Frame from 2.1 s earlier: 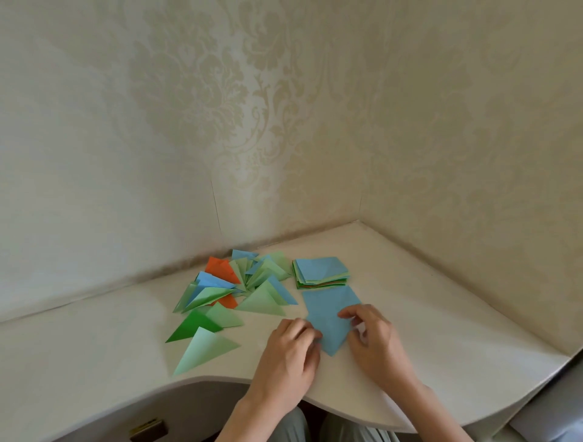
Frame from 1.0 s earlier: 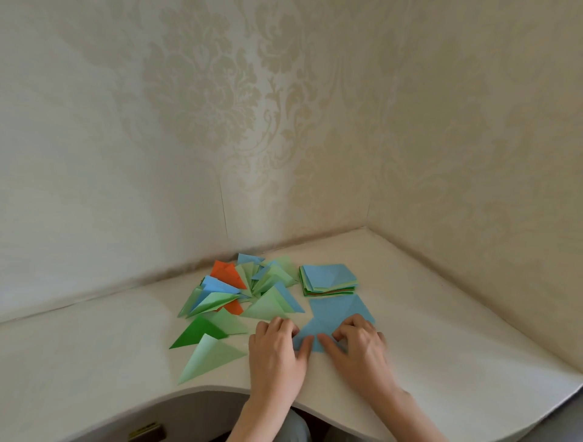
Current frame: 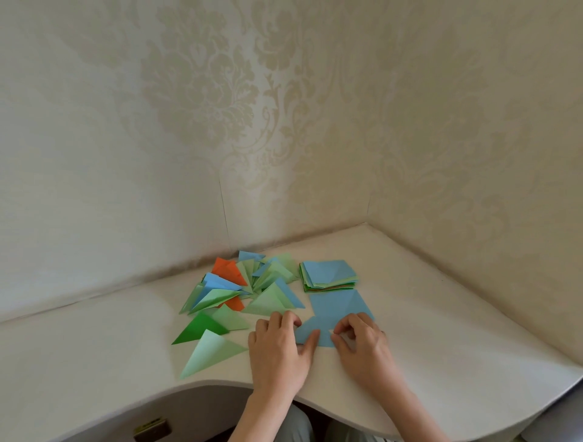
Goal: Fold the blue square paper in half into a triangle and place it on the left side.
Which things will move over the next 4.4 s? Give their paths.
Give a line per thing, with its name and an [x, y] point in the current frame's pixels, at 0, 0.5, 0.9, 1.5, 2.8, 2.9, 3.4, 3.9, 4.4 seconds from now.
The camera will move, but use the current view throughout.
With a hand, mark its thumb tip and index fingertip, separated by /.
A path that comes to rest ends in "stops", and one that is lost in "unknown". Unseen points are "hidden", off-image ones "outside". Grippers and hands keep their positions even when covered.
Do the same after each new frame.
blue paper sheet: [315, 332] [314, 332] [316, 334] [293, 326] [257, 307] stops
left hand: [316, 333]/[300, 332] [299, 334]/[300, 326] [295, 323]/[294, 322] [277, 322]/[282, 309] [315, 323]/[322, 316] [319, 319]/[323, 317] [327, 327]/[324, 317] [311, 324]/[323, 317] [313, 325]/[324, 319]
right hand: [333, 338]/[338, 334] [328, 336]/[335, 330] [331, 335]/[334, 329] [342, 334]/[342, 317] [333, 336]/[332, 336] [334, 336]/[334, 336] [331, 330]/[339, 312] [336, 330]/[339, 325] [343, 332]/[340, 332]

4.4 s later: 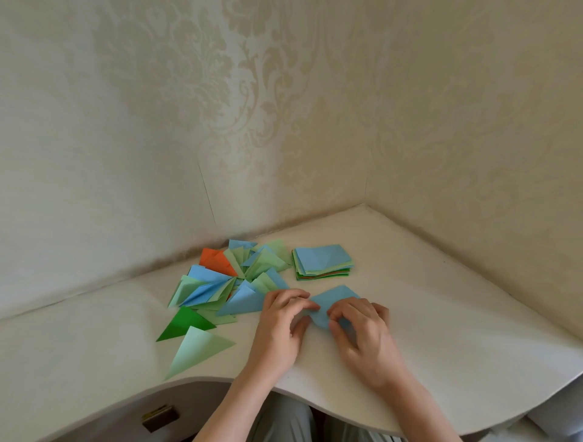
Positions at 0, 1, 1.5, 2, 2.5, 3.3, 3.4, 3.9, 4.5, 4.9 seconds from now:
blue paper sheet: [330, 304] [314, 301] [314, 304] [311, 304] [313, 312] [307, 305] [306, 306] [303, 310] [308, 313] [268, 313]
left hand: [305, 315]/[316, 309] [313, 319]/[307, 308] [286, 317]/[305, 302] [329, 331]/[321, 317] [302, 326]/[308, 327] [312, 317]/[299, 304] [309, 316]/[298, 302] [279, 312]/[288, 307] [309, 303]/[302, 295] [265, 308]/[260, 306]
right hand: [335, 321]/[332, 322] [319, 319]/[334, 327] [329, 322]/[324, 299] [339, 323]/[327, 303] [330, 328]/[327, 310] [321, 316]/[338, 323] [320, 318]/[339, 322] [336, 318]/[342, 314] [332, 320]/[339, 315] [339, 301]/[343, 310]

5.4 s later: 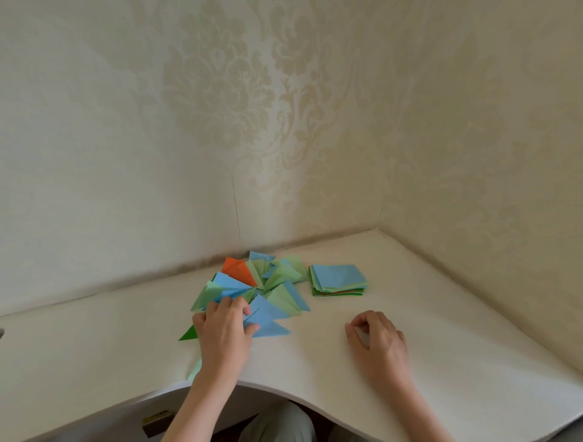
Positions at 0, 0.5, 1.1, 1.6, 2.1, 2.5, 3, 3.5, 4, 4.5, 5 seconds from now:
blue paper sheet: [266, 308] [266, 308] [266, 308] [252, 305] [247, 320] [213, 324] [220, 318] stops
blue paper sheet: [264, 326] [247, 325] [247, 325] [244, 333] [237, 334] [208, 340] [217, 338] stops
blue paper sheet: [338, 275] [338, 275] [354, 275] [352, 273] [352, 273] [352, 273] [352, 273] [351, 274] [375, 269] [370, 268] [337, 288]
stack of colored square papers: [337, 281] [337, 281] [348, 280] [351, 278] [351, 278] [351, 278] [351, 278] [348, 279] [372, 270] [381, 269] [381, 269]
pile of folded paper triangles: [248, 291] [248, 291] [247, 296] [248, 297] [240, 300] [209, 303] stops
left hand: [257, 329]/[247, 317] [302, 319]/[306, 310] [245, 356]/[226, 312] [235, 333]/[230, 291] [226, 324]/[223, 289] [190, 326]/[188, 291] [243, 330]/[241, 301] [318, 303]/[315, 285] [356, 291]/[354, 276] [343, 291]/[342, 276] [311, 304]/[320, 291]
right hand: [348, 326]/[354, 328] [337, 331]/[343, 321] [319, 283]/[325, 267] [267, 313]/[287, 260] [252, 335]/[261, 271] [213, 340]/[226, 269] [272, 300]/[270, 267] [334, 290]/[343, 271] [370, 294]/[368, 287] [372, 270]/[370, 269] [330, 304]/[327, 305]

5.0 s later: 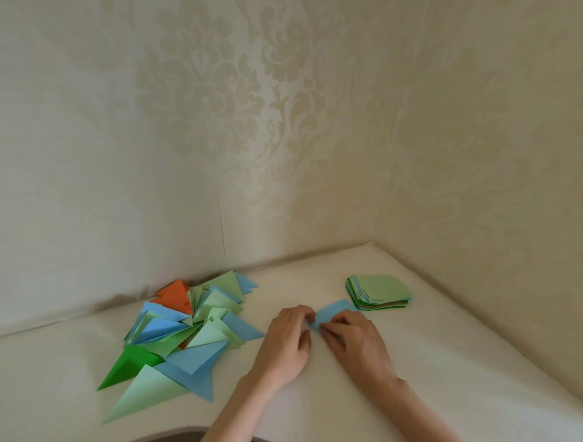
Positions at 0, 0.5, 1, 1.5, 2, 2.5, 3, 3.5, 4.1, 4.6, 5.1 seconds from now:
blue paper sheet: [332, 314] [330, 313] [329, 317] [325, 316] [324, 315] [324, 318] [324, 321] [327, 326] [320, 322] [325, 318] [323, 322]
left hand: [302, 331]/[313, 316] [321, 321]/[317, 313] [313, 320]/[315, 311] [297, 331]/[318, 313] [312, 328]/[319, 321] [320, 325]/[310, 311] [308, 325]/[307, 312] [313, 328]/[318, 322] [308, 333]/[306, 331] [318, 323]/[314, 310] [302, 323]/[309, 314]
right hand: [323, 331]/[320, 331] [327, 328]/[331, 315] [334, 330]/[333, 315] [333, 327]/[332, 330] [333, 330]/[328, 329] [326, 329]/[336, 336] [329, 331]/[331, 316] [347, 340]/[331, 321] [327, 331]/[328, 332] [326, 325]/[334, 319] [332, 327]/[338, 315]

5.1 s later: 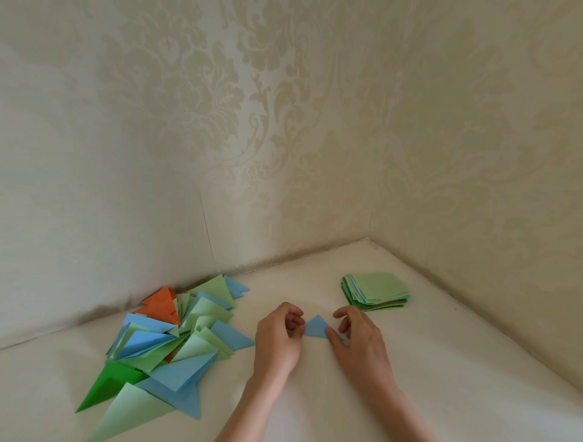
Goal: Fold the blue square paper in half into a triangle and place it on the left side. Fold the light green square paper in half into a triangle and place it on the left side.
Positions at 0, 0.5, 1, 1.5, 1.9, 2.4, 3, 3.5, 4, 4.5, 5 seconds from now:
blue paper sheet: [317, 328] [319, 328] [304, 309] [282, 282] stops
light green paper sheet: [379, 286] [379, 286] [379, 286] [374, 284] [375, 286] [343, 318] [340, 320] [337, 325] [333, 324] stops
left hand: [297, 327]/[303, 318] [312, 327]/[304, 316] [293, 306]/[293, 297] [272, 281]/[273, 272] [295, 288]/[295, 278] [325, 339]/[327, 331] [331, 333]/[324, 332] [313, 331]/[324, 325] [302, 338]/[324, 324] [316, 334]/[324, 331] [330, 334]/[320, 316]
right hand: [328, 330]/[333, 318] [339, 330]/[333, 320] [352, 317]/[351, 305] [370, 309]/[368, 303] [364, 305]/[366, 309] [332, 343]/[330, 345] [332, 339]/[338, 324] [345, 339]/[340, 326] [342, 338]/[342, 341] [340, 336]/[340, 337] [334, 340]/[348, 347]

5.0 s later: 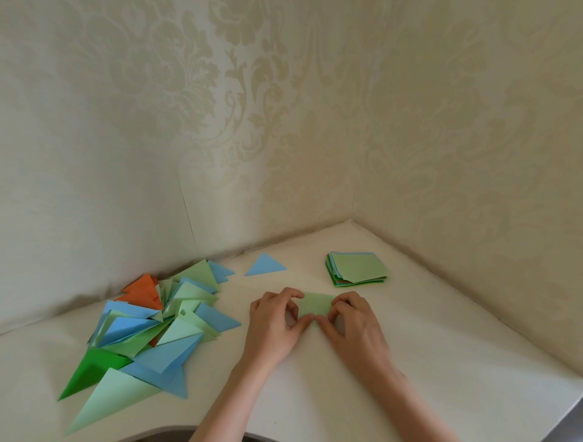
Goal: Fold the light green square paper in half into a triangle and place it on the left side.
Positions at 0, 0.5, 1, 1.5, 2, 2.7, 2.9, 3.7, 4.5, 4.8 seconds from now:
light green paper sheet: [315, 305] [319, 310] [319, 309] [307, 315] [307, 314] [306, 318] [307, 316] [273, 269] [265, 266] [265, 266]
light green paper sheet: [360, 267] [360, 267] [360, 267] [360, 267] [360, 267] [360, 267] [360, 267] [358, 266] [334, 280] [317, 304]
left hand: [314, 312]/[305, 295] [303, 312]/[307, 304] [325, 331]/[317, 311] [294, 323]/[299, 320] [308, 316]/[297, 312] [280, 320]/[289, 315] [303, 315]/[290, 307] [271, 272]/[265, 261] [307, 297]/[304, 278] [316, 330]/[315, 308]
right hand: [318, 317]/[332, 323] [326, 321]/[328, 301] [332, 321]/[324, 310] [320, 318]/[323, 319] [314, 314]/[326, 314] [329, 316]/[331, 309] [327, 315]/[331, 309] [351, 294]/[355, 273] [335, 296]/[338, 297] [319, 331]/[318, 328]

